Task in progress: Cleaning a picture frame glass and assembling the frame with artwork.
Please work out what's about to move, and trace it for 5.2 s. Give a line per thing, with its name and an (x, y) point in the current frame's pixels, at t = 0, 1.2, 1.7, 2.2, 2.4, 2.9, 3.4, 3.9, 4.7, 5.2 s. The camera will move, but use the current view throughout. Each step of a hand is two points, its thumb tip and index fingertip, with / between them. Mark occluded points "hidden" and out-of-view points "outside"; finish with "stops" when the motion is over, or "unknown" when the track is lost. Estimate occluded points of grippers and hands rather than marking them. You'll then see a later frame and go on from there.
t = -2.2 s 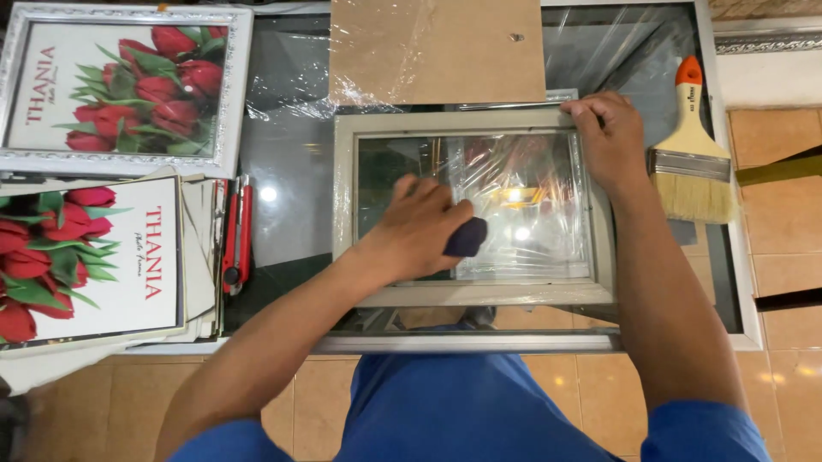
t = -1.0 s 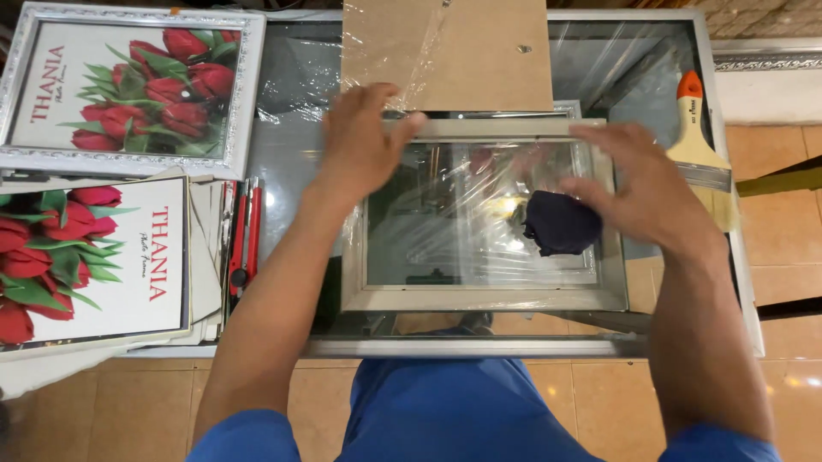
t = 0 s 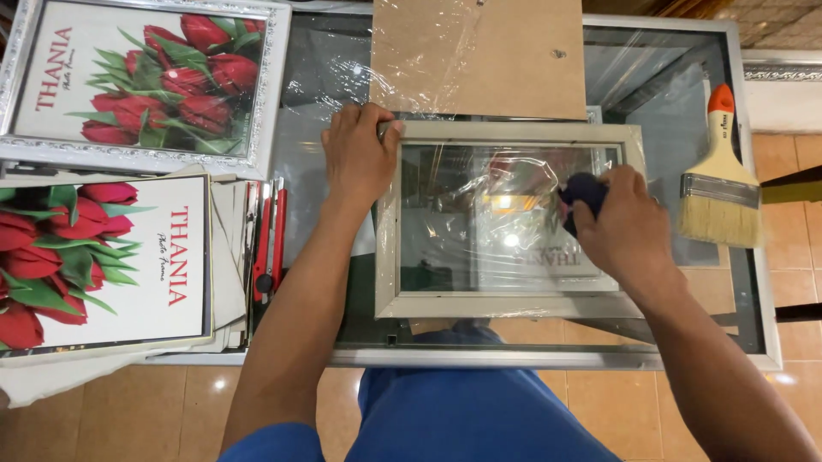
dark blue cloth: (582, 199) (561, 225) (526, 183) (435, 193) (414, 169) (466, 172) (591, 250) (472, 261) (719, 271) (719, 271)
paintbrush with orange tip: (721, 173) (721, 173) (721, 173) (721, 173) (721, 173) (721, 173) (721, 173) (721, 173) (723, 152) (439, 184)
left hand: (399, 126)/(389, 123) (401, 126)/(390, 125) (401, 125)/(392, 126) (401, 129)/(392, 127) (398, 131)/(390, 125) (405, 136)/(391, 123) (400, 140)/(386, 126) (398, 141)/(384, 127) (397, 138)/(383, 127) (383, 133)/(380, 129)
right hand: (578, 211)/(608, 188) (559, 232)/(571, 215) (526, 191)/(537, 170) (440, 203)/(439, 179) (420, 180)/(421, 163) (469, 176)/(471, 158) (593, 270)/(589, 248) (455, 272)/(449, 247) (679, 175)/(745, 173) (437, 185)/(425, 162)

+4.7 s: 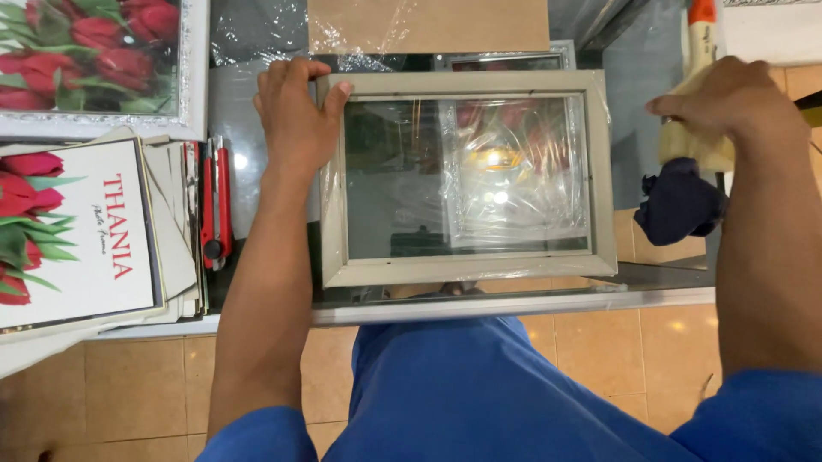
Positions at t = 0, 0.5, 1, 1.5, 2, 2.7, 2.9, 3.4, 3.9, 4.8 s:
paintbrush with orange tip: (697, 83) (378, 130) (486, 69) (537, 129) (662, 250) (323, 102) (375, 102) (585, 103) (532, 188) (363, 32)
beige picture frame with glass: (466, 177) (459, 176) (461, 176) (467, 174) (462, 171) (455, 175) (456, 175) (450, 173) (454, 174) (458, 177)
left hand: (344, 87)/(327, 75) (328, 82)/(324, 77) (345, 90)/(325, 74) (346, 92)/(327, 73) (340, 89)/(323, 73) (325, 85)/(325, 71) (324, 84)/(326, 72) (326, 79)/(321, 78) (328, 79)/(322, 77) (322, 79)/(320, 69)
right hand: (652, 112)/(721, 105) (380, 133)/(360, 106) (476, 43)/(470, 38) (525, 135)/(511, 121) (653, 275)/(618, 260) (319, 106)/(312, 86) (368, 75)/(363, 73) (585, 90)/(578, 120) (534, 168)/(527, 160) (347, 38)/(359, 26)

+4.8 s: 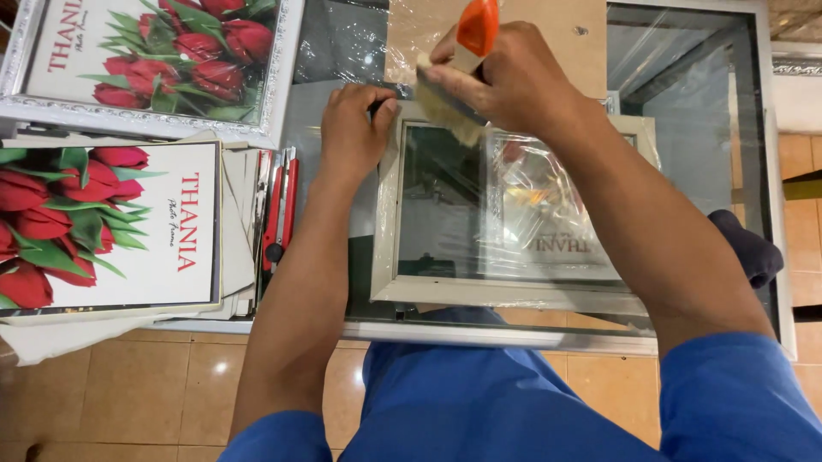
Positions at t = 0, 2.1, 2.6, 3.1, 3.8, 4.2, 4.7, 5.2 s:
paintbrush with orange tip: (459, 71) (724, 123) (745, 122) stops
red tulip print: (103, 227) hidden hidden (242, 128) (627, 83) (674, 82) (560, 120) (581, 149)
red tulip print: hidden hidden hidden hidden (263, 170) (194, 225) stops
right hand: (434, 74)/(445, 64) (710, 88)/(738, 111) (728, 92)/(765, 65) (628, 156)/(616, 111) (746, 114)/(760, 91) (811, 107)/outside (687, 128)/(688, 104) (743, 165)/(734, 161)

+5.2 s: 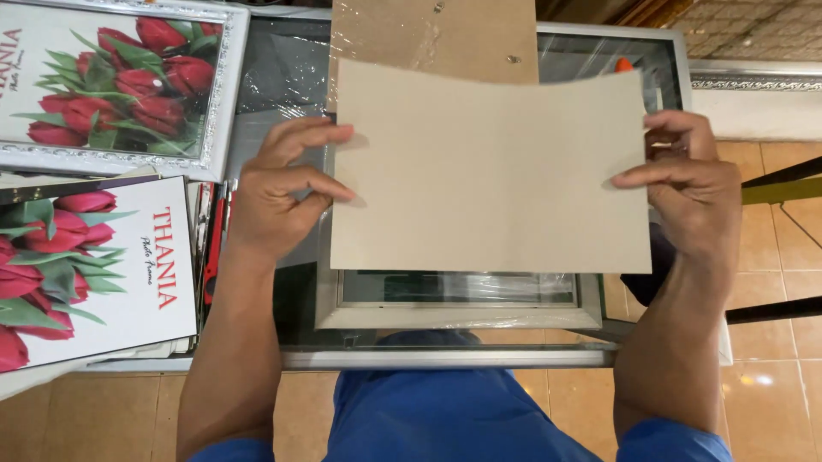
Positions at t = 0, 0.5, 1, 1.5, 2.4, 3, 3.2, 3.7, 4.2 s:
red tulip print: (491, 173) (467, 218) (459, 224) stops
clear plastic film: (347, 54) (347, 54) (347, 54) (347, 54) (385, 61) (447, 108) (468, 131) (480, 117) (459, 216)
left hand: (330, 199)/(347, 203) (441, 262)/(430, 178) (452, 244)/(425, 171) (426, 209)/(417, 176) (374, 41)/(387, 31) (394, 97)/(416, 87) (433, 131)/(467, 136) (366, 111)/(363, 110) (373, 272)/(347, 273)
right hand: (644, 183)/(631, 180) (544, 232)/(550, 165) (504, 224)/(531, 156) (469, 213)/(498, 156) (480, 193)/(510, 119) (532, 100)/(531, 45) (492, 122)/(453, 76) (607, 104)/(615, 101) (561, 259)/(554, 241)

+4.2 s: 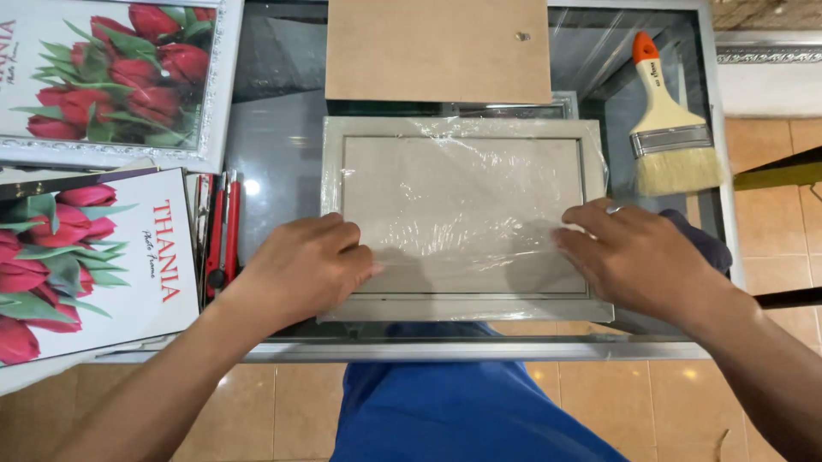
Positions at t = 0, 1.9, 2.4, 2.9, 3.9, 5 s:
clear plastic film: (462, 205) (439, 190) (439, 190) (439, 190) hidden hidden
brown backing board: (438, 50) hidden hidden (450, 91) (448, 228) (445, 217)
left hand: (374, 264)/(348, 265) (462, 277)/(445, 194) (459, 322)/(465, 220) (464, 336)/(474, 259) (452, 330)/(452, 313) (370, 291)/(327, 244)

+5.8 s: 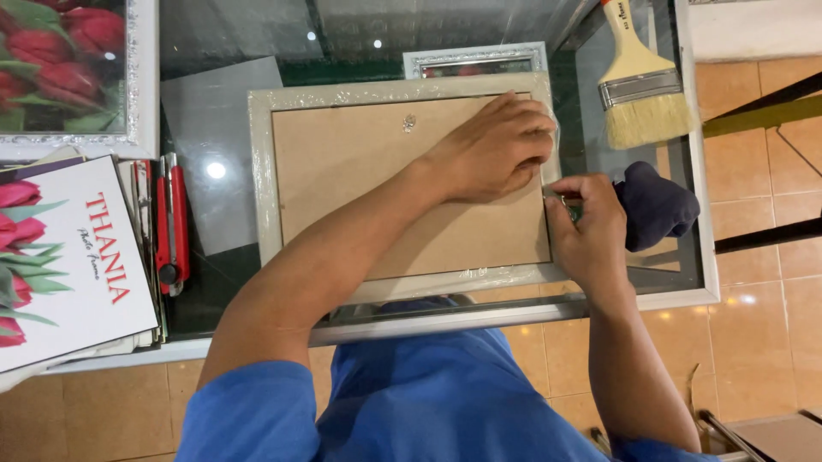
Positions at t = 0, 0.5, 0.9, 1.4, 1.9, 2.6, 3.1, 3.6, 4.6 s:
left hand: (534, 173)/(535, 158) (535, 169)/(532, 157) (526, 167)/(530, 144) (402, 135)/(364, 71) (308, 106)/(314, 99) (318, 104)/(317, 96) (269, 193)/(256, 207) (309, 258)/(316, 262) (270, 194)/(268, 206)
right hand: (549, 198)/(551, 188) (547, 188)/(552, 182) (545, 185)/(548, 183) (440, 160)/(457, 93) (478, 94)/(480, 88) (490, 100)/(498, 89) (539, 174)/(561, 192) (510, 244)/(517, 248) (528, 175)/(549, 180)

